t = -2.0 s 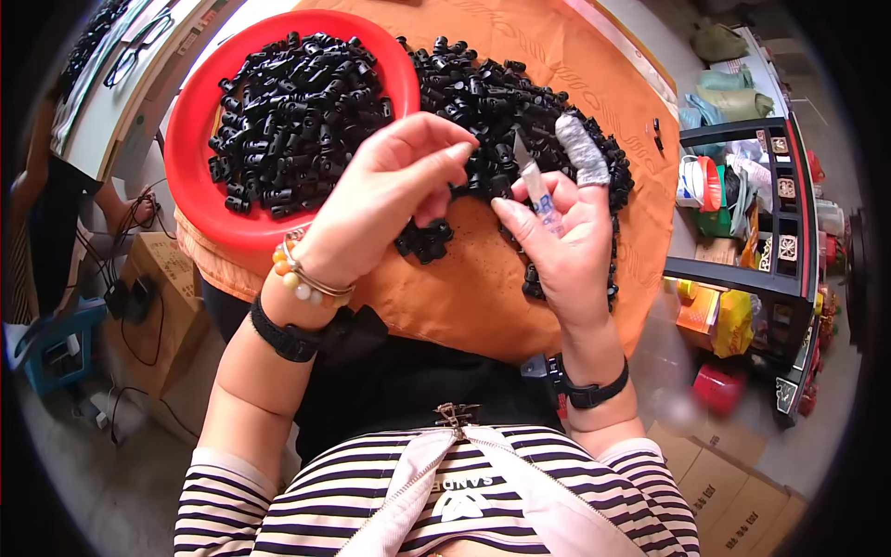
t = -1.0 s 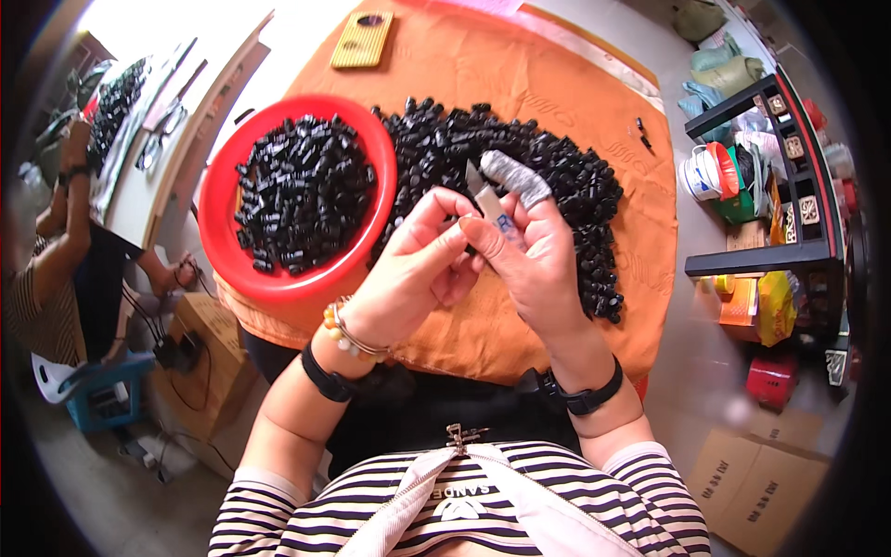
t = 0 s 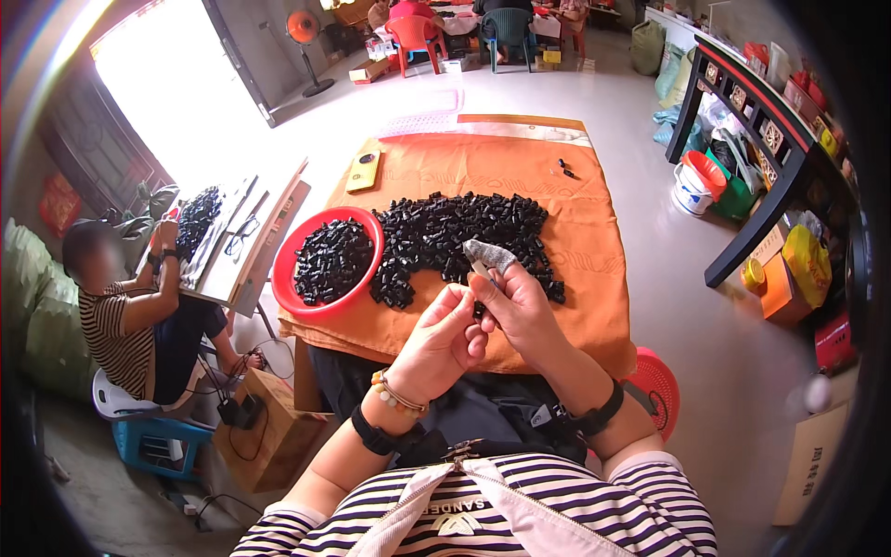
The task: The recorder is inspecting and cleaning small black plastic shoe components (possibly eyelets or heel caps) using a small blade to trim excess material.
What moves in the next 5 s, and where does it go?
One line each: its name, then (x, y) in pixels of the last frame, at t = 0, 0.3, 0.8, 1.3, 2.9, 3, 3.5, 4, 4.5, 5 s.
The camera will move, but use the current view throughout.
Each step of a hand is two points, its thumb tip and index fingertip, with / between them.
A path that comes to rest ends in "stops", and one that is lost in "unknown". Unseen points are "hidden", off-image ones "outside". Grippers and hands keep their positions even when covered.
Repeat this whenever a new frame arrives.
small blade with tape-wrapped handle: (482, 270) (469, 265) (481, 284) (457, 283) (458, 290) (459, 287) (449, 296) (446, 294) (453, 279) (455, 258)
small black plastic component: (479, 308) (460, 304) (447, 289) (440, 286) stops
left hand: (462, 293)/(470, 298) (448, 299)/(463, 283) (430, 290)/(443, 280) (426, 281)/(442, 279) (432, 283)/(438, 278) (432, 283)/(440, 278) (424, 284)/(432, 275) (424, 282)/(431, 274) (427, 288)/(436, 281) (430, 283)/(440, 277)
right hand: (474, 278)/(470, 253) (468, 273)/(460, 251) (488, 279)/(477, 257) (461, 288)/(453, 267) (457, 298)/(454, 278) (458, 292)/(455, 270) (447, 302)/(446, 276) (445, 298)/(443, 273) (453, 284)/(451, 265) (447, 268)/(455, 256)

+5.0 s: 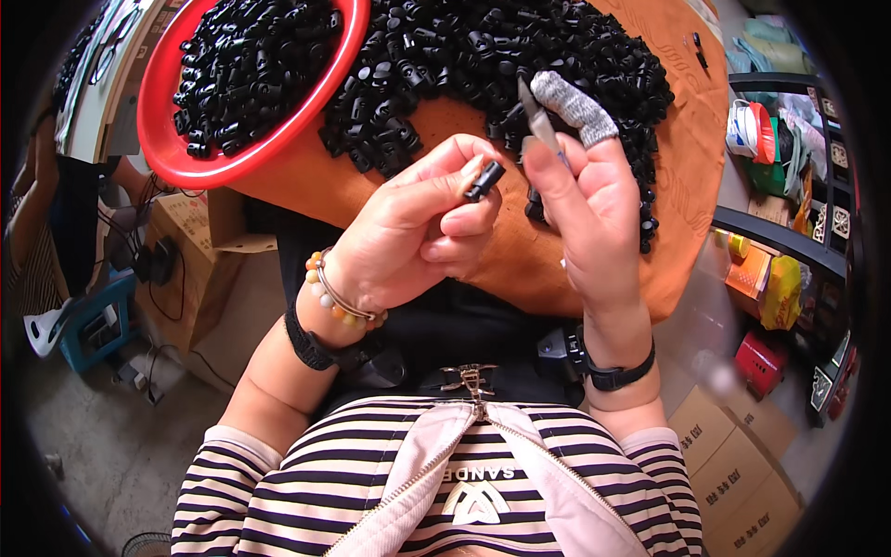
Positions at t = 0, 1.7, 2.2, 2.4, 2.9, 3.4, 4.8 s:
small blade with tape-wrapped handle: (543, 130) (534, 160) (618, 155) (658, 169) (620, 157) (595, 159) (511, 203)
small black plastic component: (483, 181) (478, 178) (333, 90) hidden hidden hidden hidden
small black plastic component: hidden hidden hidden hidden hidden (535, 185) (486, 148)
left hand: (472, 166)/(496, 154) (463, 160)/(486, 157) (302, 92)/(335, 68) (203, 61)/(239, 25) (407, 123)/(441, 95) (512, 181)/(530, 159) (463, 148)/(483, 152)
right hand: (529, 157)/(534, 112) (541, 177)/(544, 120) (586, 165)/(622, 105) (629, 171)/(662, 130) (596, 165)/(622, 144) (572, 178)/(590, 114) (503, 216)/(508, 156)

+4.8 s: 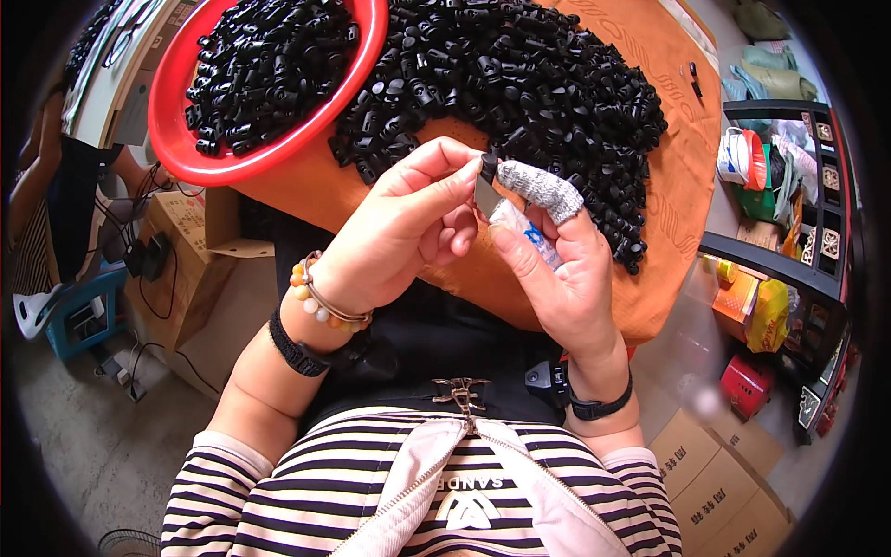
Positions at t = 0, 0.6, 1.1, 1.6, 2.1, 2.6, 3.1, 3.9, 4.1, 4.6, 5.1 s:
left hand: (468, 164)/(485, 169) (465, 160)/(493, 152) (459, 156)/(493, 151) (459, 165)/(486, 148) (453, 165)/(482, 156) (456, 162)/(489, 154) (452, 158)/(492, 157) (456, 164)/(493, 157) (452, 166)/(486, 154) stops

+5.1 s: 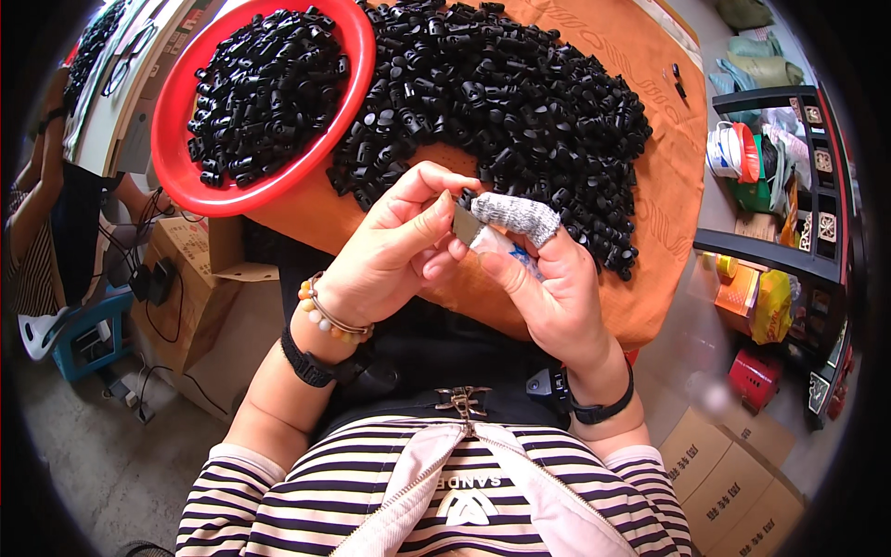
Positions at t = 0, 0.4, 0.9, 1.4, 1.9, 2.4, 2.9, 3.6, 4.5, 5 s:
small blade with tape-wrapped handle: (490, 244) (497, 247) (493, 246) (493, 246) (523, 219) (514, 217) (526, 200) (491, 247) (493, 239) (522, 187)
small black plastic component: (465, 199) (469, 199) (467, 200) (467, 201) (459, 200) (472, 223) (478, 222) (476, 205) stops
left hand: (442, 197)/(468, 180) (443, 194)/(479, 185) (442, 197)/(480, 187) (444, 199)/(481, 189) (441, 186)/(476, 172) (451, 229)/(466, 214) (454, 216)/(480, 206) (447, 211)/(470, 190) (444, 205)/(474, 194) (444, 202)/(474, 198)
right hand: (494, 253)/(487, 207) (494, 258)/(495, 204) (488, 263)/(494, 204) (489, 260)/(491, 207) (526, 243)/(520, 186) (485, 251)/(514, 159) (519, 227)/(531, 153) (490, 262)/(502, 186) (494, 251)/(498, 197) (525, 206)/(531, 153)

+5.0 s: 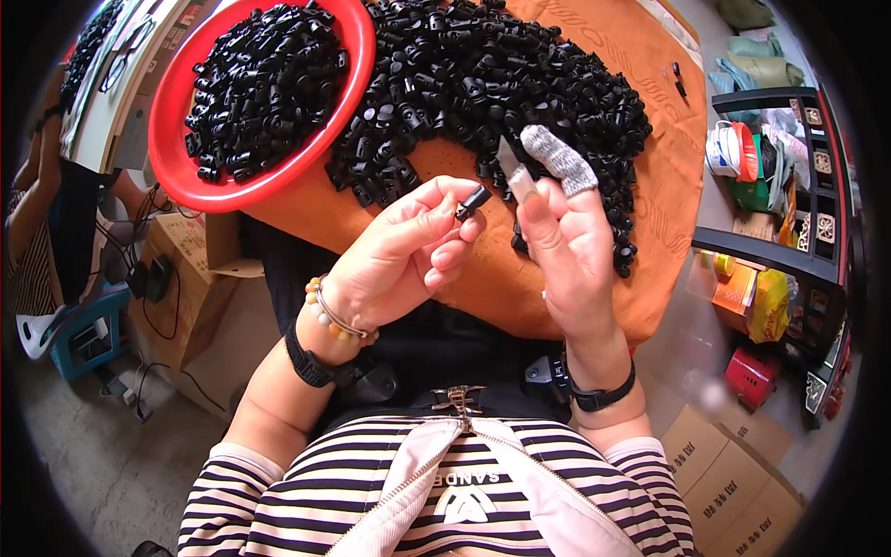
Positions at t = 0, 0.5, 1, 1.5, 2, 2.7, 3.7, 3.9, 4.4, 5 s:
small blade with tape-wrapped handle: (522, 184) (521, 159) (514, 166) (483, 232) (483, 230) (507, 194) (623, 199) (597, 221) (602, 208) (550, 189)
small black plastic component: (472, 203) (476, 211) (480, 214) (456, 186) (461, 189) (458, 194) hidden hidden hidden hidden
left hand: (444, 198)/(474, 195) (447, 205)/(474, 195) (451, 207)/(476, 200) (427, 191)/(456, 172) (434, 194)/(458, 173) (429, 192)/(460, 177) (258, 126)/(301, 72) (345, 143)/(382, 105) (471, 214)/(490, 194) (477, 216)/(483, 208)
right hand: (526, 203)/(531, 150) (503, 180)/(516, 128) (497, 184)/(512, 127) (482, 250)/(491, 186) (481, 243)/(485, 179) (504, 216)/(507, 160) (602, 202)/(619, 166) (575, 230)/(601, 177) (575, 212)/(594, 165) (527, 205)/(533, 145)

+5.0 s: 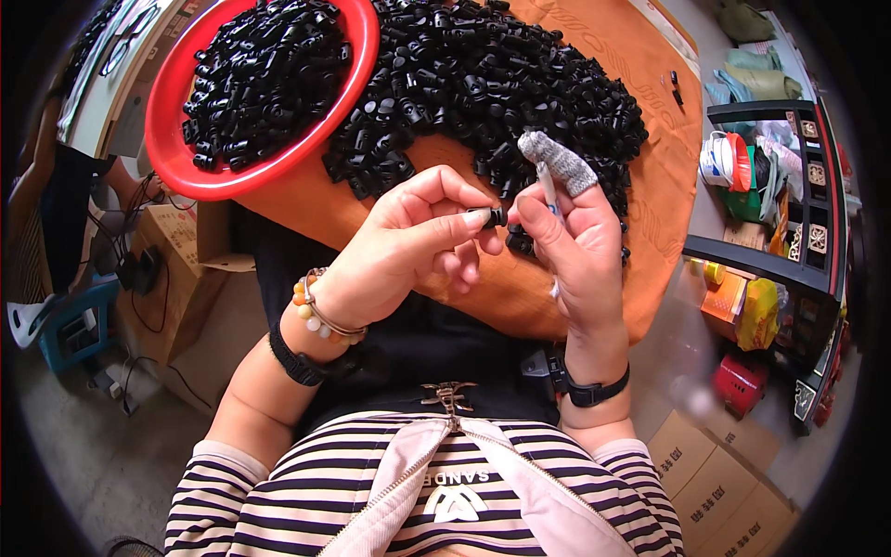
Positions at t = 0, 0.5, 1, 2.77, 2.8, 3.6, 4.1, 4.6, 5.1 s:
small blade with tape-wrapped handle: (548, 188) (535, 179) (492, 229) (486, 229) (486, 229) (481, 229) stops
small black plastic component: (494, 219) (489, 211) (467, 179) (456, 188) stops
left hand: (476, 211)/(481, 204) (483, 216)/(485, 199) (442, 180)/(469, 153) (433, 178)/(473, 174) (433, 178)/(473, 174) (436, 183)/(467, 176) (436, 182)/(463, 175) (431, 174)/(462, 176) (435, 174)/(466, 177)
right hand: (525, 202)/(533, 144) (515, 197)/(522, 138) (488, 246)/(497, 177) (478, 243)/(486, 193) (478, 243)/(485, 193) (474, 241)/(482, 190) (472, 243)/(479, 188) (471, 243)/(476, 188) (476, 238)/(478, 190)

